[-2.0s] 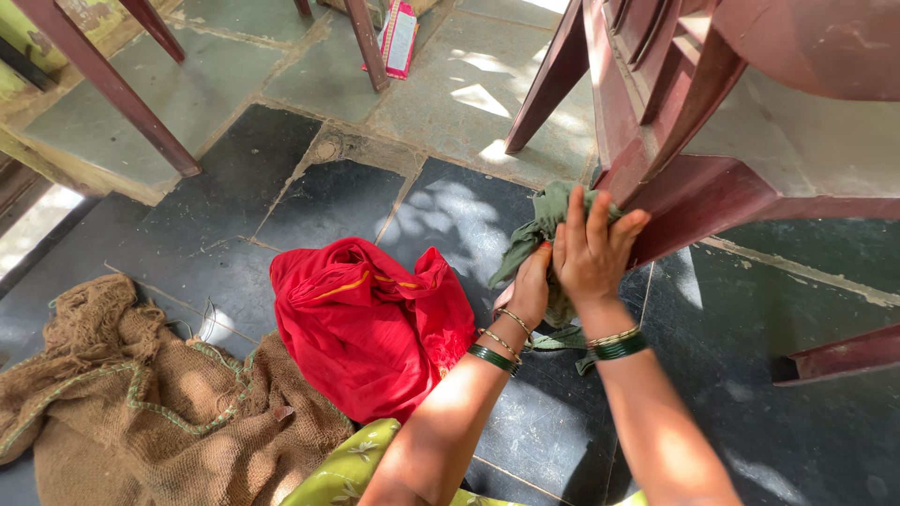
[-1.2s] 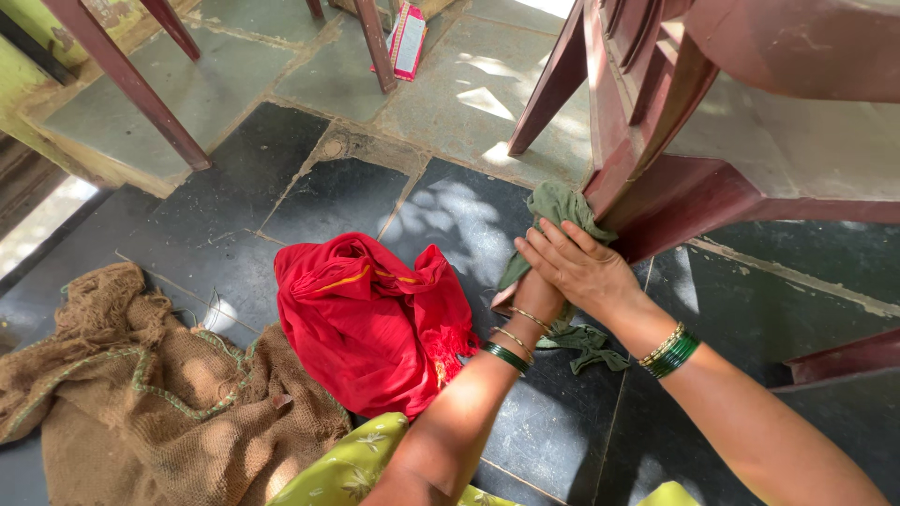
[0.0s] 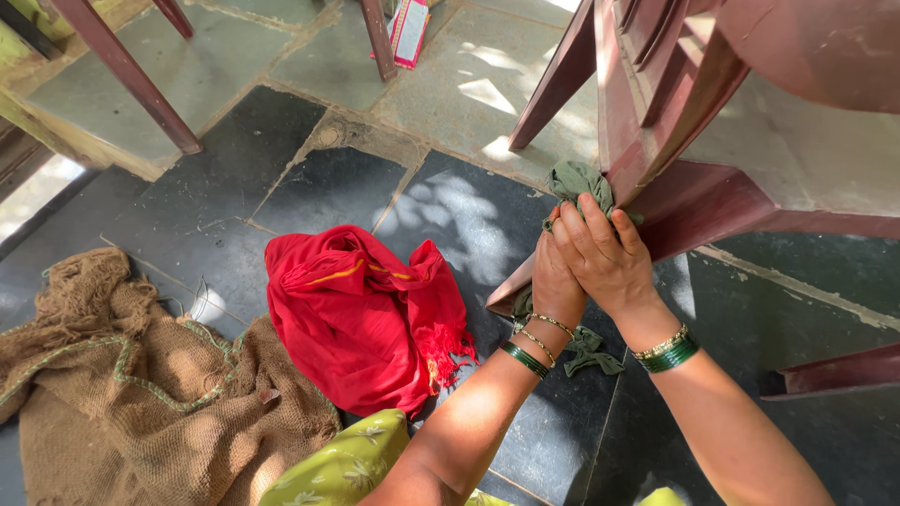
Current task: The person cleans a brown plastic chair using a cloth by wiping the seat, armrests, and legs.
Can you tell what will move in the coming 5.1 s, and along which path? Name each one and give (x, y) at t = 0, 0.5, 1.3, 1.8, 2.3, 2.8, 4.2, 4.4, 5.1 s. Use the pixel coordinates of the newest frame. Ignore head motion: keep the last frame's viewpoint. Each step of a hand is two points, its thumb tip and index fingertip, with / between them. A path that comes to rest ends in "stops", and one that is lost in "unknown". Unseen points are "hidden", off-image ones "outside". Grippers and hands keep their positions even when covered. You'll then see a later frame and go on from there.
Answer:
grey-green wiping cloth: (582, 194) (560, 213) (533, 251) (530, 251) (526, 259) (524, 265) (518, 280) stops
left hand: (587, 245)/(564, 208) (558, 263)/(544, 231) (529, 295)/(520, 267) (525, 294)/(516, 264) (520, 300)/(512, 272) (516, 301)/(507, 276) (509, 316)/(500, 294) stops
right hand: (561, 229)/(557, 213) (540, 245)/(539, 231) (514, 278)/(513, 262) (512, 276)/(511, 263) (509, 284)/(508, 273) (509, 288)/(503, 275) (496, 296)/(495, 284) stops

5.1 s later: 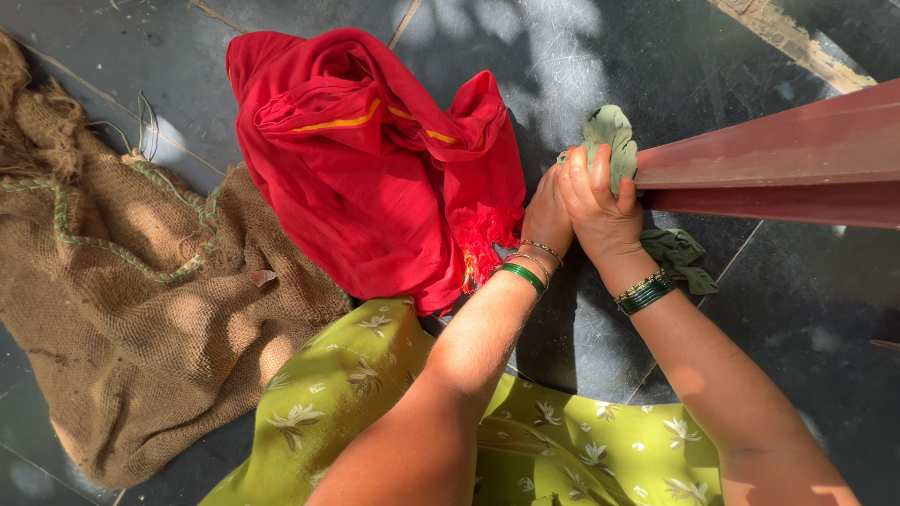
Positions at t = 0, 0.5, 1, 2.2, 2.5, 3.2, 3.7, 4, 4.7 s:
grey-green wiping cloth: (610, 142) (620, 137) (658, 130) outside outside outside outside outside outside
left hand: (577, 191)/(570, 160) (591, 188)/(584, 154) (619, 195)/(615, 151) (797, 175)/(808, 88) (864, 166)/(892, 58) outside unknown
right hand: (572, 169)/(576, 152) (590, 173)/(589, 154) (620, 175)/(622, 151) (833, 130)/(864, 108) outside outside outside unknown

